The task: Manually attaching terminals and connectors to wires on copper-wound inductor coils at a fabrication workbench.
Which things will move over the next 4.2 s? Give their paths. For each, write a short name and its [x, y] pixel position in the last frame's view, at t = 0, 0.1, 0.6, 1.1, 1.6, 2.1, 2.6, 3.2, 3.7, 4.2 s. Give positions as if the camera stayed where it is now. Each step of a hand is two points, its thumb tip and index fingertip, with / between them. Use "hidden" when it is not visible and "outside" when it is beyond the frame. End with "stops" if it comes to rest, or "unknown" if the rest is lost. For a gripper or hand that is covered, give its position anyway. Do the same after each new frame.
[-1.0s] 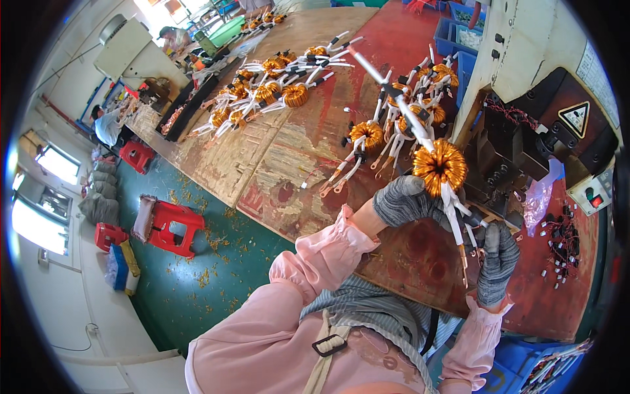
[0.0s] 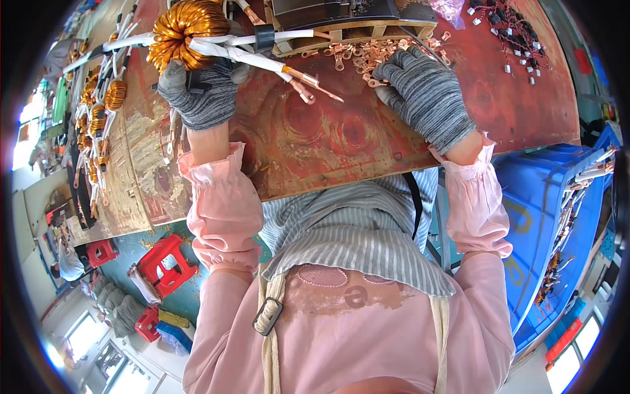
copper-wound toroidal coil with white leads: [190, 34] [194, 33] [204, 25] [204, 23] [206, 18] [205, 9] [202, 12] [200, 14] [206, 19] [158, 112]
copper ring terminal: hidden hidden hidden [348, 20] [354, 10] outside outside outside hidden hidden
left hand: [161, 81]/[193, 26] [163, 74]/[197, 27] [169, 64]/[216, 18] [166, 66]/[220, 18] [189, 55]/[236, 17] [209, 32]/[216, 5] [201, 28]/[205, 7] [201, 29]/[201, 9] [214, 44]/[215, 20] [156, 155]/[169, 100]
right hand: [386, 85]/[385, 68] [387, 83]/[388, 68] [393, 76]/[384, 62] [374, 25]/[366, 17] [384, 4]/outside outside outside outside outside [306, 121]/[309, 112]

